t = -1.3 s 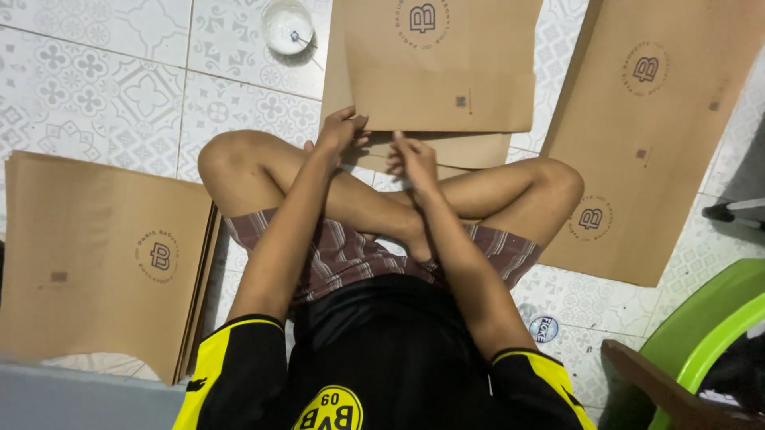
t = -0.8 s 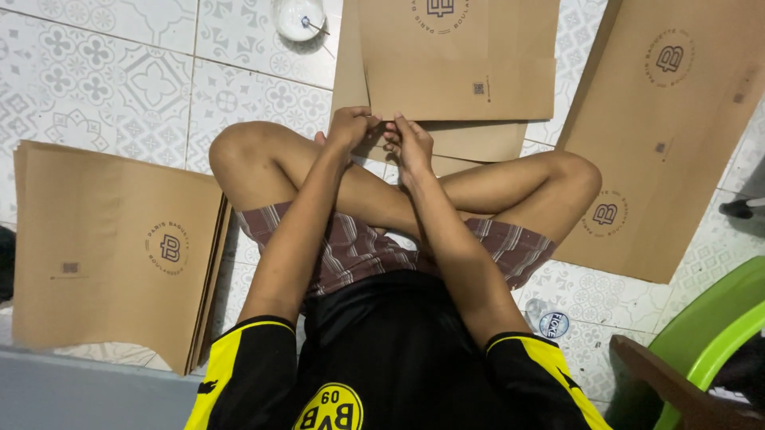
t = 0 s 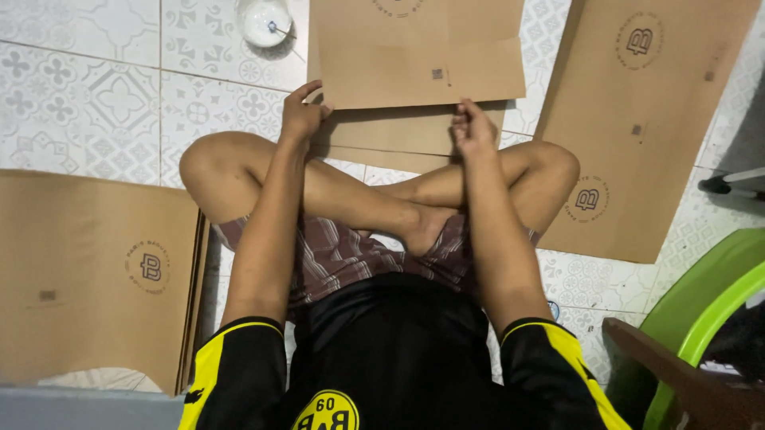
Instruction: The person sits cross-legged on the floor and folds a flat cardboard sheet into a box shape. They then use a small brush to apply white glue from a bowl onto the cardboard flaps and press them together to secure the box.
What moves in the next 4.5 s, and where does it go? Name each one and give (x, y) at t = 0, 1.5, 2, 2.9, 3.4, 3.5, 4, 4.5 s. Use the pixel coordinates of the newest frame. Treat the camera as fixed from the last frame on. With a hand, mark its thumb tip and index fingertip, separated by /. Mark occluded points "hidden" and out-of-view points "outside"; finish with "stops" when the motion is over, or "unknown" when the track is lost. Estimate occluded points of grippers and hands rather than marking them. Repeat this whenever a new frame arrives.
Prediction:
brown cardboard sheet with logo and folded flap: (418, 43) (416, 44) (417, 40) (393, 12) stops
small blue-tipped glue brush: (283, 32) (283, 32) (283, 32) (274, 27) (274, 11) (274, 11) (269, 7) (262, 33)
left hand: (331, 109)/(324, 82) (328, 109)/(326, 93) (360, 151)/(364, 139) (254, 36)/(252, 49) (252, 37)/(249, 46) (253, 38)/(251, 46) (256, 40)/(253, 51) (263, 39)/(259, 52)
right hand: (463, 98)/(461, 106) (496, 116)/(505, 89) (472, 141)/(468, 125) (285, 45)/(299, 46) (295, 19)/(304, 28) (296, 21)/(300, 26) (293, 15)/(293, 23) (284, 44)/(293, 57)

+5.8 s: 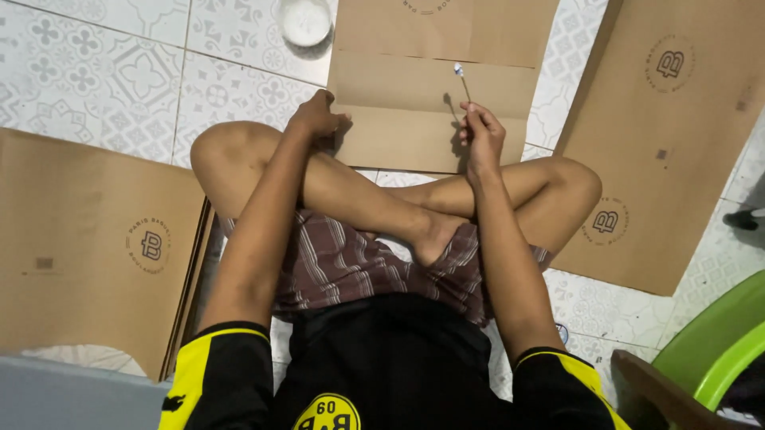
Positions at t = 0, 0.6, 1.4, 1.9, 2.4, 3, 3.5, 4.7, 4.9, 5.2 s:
brown cardboard sheet with logo and folded flap: (440, 42) (444, 46) (453, 32) (456, 34) (459, 34) (458, 39) (457, 39) (445, 41) stops
small blue-tipped glue brush: (465, 88) (481, 81) (470, 65) (396, 77) (398, 78) (393, 85) (413, 81) (504, 63) (489, 69) (504, 64)
left hand: (343, 118)/(329, 99) (373, 143)/(356, 130) (364, 64)/(363, 66) (375, 67)/(375, 68) (375, 70)/(375, 70) (372, 73)/(372, 72) (371, 73)/(372, 73) (359, 77)/(355, 71) (359, 75)/(354, 71) (356, 70)/(354, 68)
right hand: (471, 108)/(463, 104) (488, 95)/(482, 93) (478, 79)/(474, 75) (409, 89)/(407, 80) (412, 90)/(408, 83) (405, 95)/(401, 89) (422, 92)/(421, 87) (512, 73)/(514, 67) (495, 76)/(496, 70) (509, 74)/(506, 69)

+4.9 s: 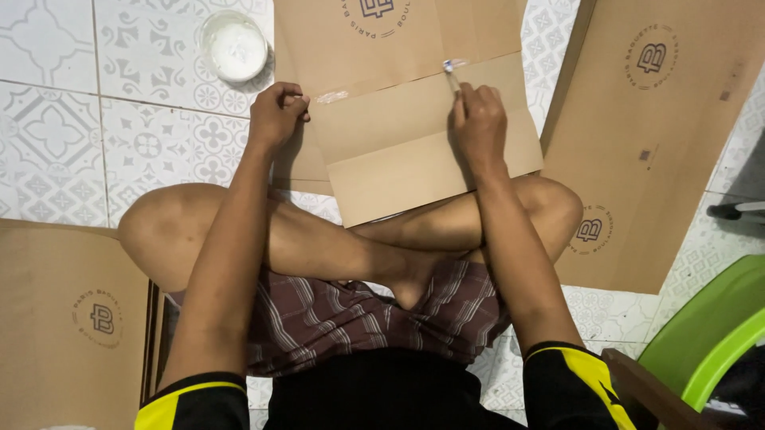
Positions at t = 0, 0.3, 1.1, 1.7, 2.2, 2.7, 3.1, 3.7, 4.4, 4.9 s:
small blue-tipped glue brush: (455, 84) (472, 77) (513, 65) (501, 65) (480, 72) (439, 84) (428, 87) (464, 74) (442, 82) (429, 90)
right hand: (463, 93)/(463, 86) (479, 89)/(475, 82) (521, 78)/(518, 64) (510, 79)/(511, 69) (487, 84)/(483, 82) (448, 97)/(448, 91) (441, 97)/(441, 93) (468, 89)/(470, 82) (450, 93)/(450, 90) (438, 99)/(437, 95)

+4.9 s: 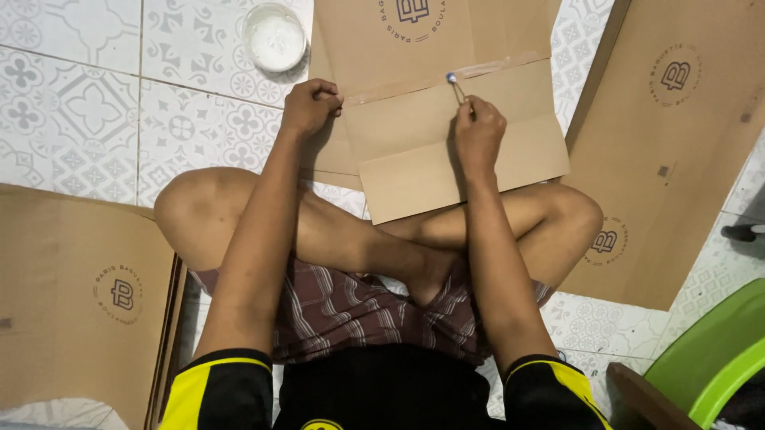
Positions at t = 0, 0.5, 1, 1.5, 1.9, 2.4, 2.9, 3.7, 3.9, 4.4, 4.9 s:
small blue-tipped glue brush: (459, 93) (466, 90) (439, 96) (442, 94) (409, 102) (414, 98) (410, 97) stops
left hand: (342, 103)/(343, 94) (337, 99)/(338, 97) (339, 97)/(337, 96) (340, 97)/(338, 96) (342, 98)/(339, 97) (342, 97)/(339, 95) (340, 93)/(343, 94) (350, 109)/(343, 90) (347, 113)/(335, 66) (362, 94)/(334, 75) (352, 66)/(364, 73)
right hand: (468, 103)/(467, 99) (471, 104)/(471, 95) (447, 111)/(443, 110) (450, 108)/(444, 104) (420, 112)/(418, 105) (427, 112)/(422, 105) (418, 108)/(409, 108) stops

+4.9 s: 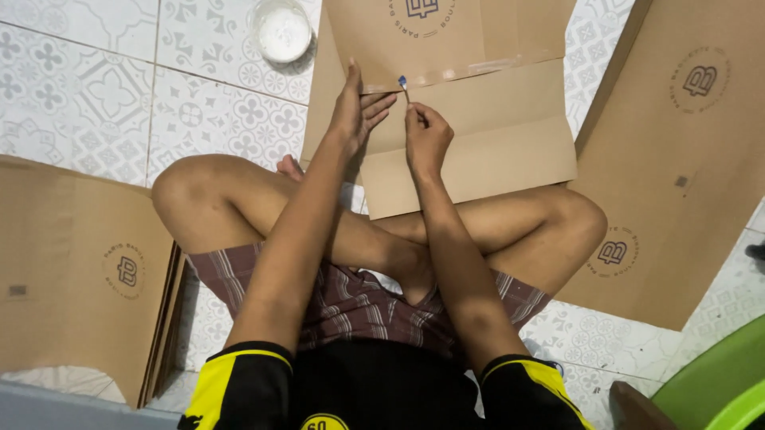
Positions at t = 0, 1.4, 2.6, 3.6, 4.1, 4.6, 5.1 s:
small blue-tipped glue brush: (406, 96) (397, 97) (387, 106) (384, 105) (366, 107) (401, 98) (502, 78)
left hand: (351, 62)/(367, 70) (340, 69)/(382, 83) (347, 78)/(362, 75) (344, 82)/(350, 78) stops
right hand: (413, 108)/(408, 105) (401, 111)/(396, 102) (391, 114)/(388, 117) (390, 113)/(387, 117) (372, 114)/(370, 113) (406, 106)/(403, 104) (511, 84)/(504, 88)

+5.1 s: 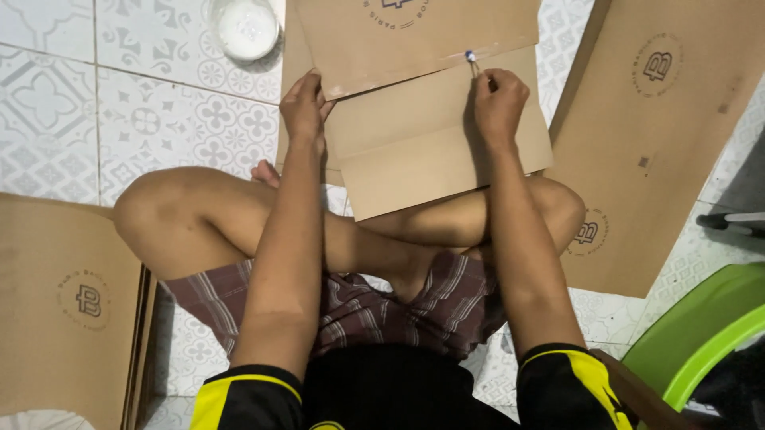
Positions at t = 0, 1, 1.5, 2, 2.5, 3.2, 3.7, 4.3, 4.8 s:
brown cardboard sheet with logo and folded flap: (421, 42) (423, 40) (420, 32) (389, 24) (394, 23) (408, 31) (416, 35) stops
small blue-tipped glue brush: (477, 69) (535, 52) (429, 41) (240, 26) (268, 15) (352, 93) (335, 95) (334, 96) (347, 91)
left hand: (318, 74)/(320, 68) (321, 72)/(324, 66) (316, 73)/(296, 56) (282, 66)/(226, 68) (288, 67)/(262, 64) (283, 75)/(313, 73) (299, 74)/(317, 77) (314, 74)/(321, 77) (315, 73)/(320, 77)
right hand: (487, 75)/(479, 80) (545, 62)/(536, 63) (442, 47)/(438, 42) (248, 28)/(247, 23) (285, 21)/(283, 16) (361, 96)/(359, 89) (344, 101)/(337, 93) (338, 101)/(334, 96) (352, 95)/(348, 88)

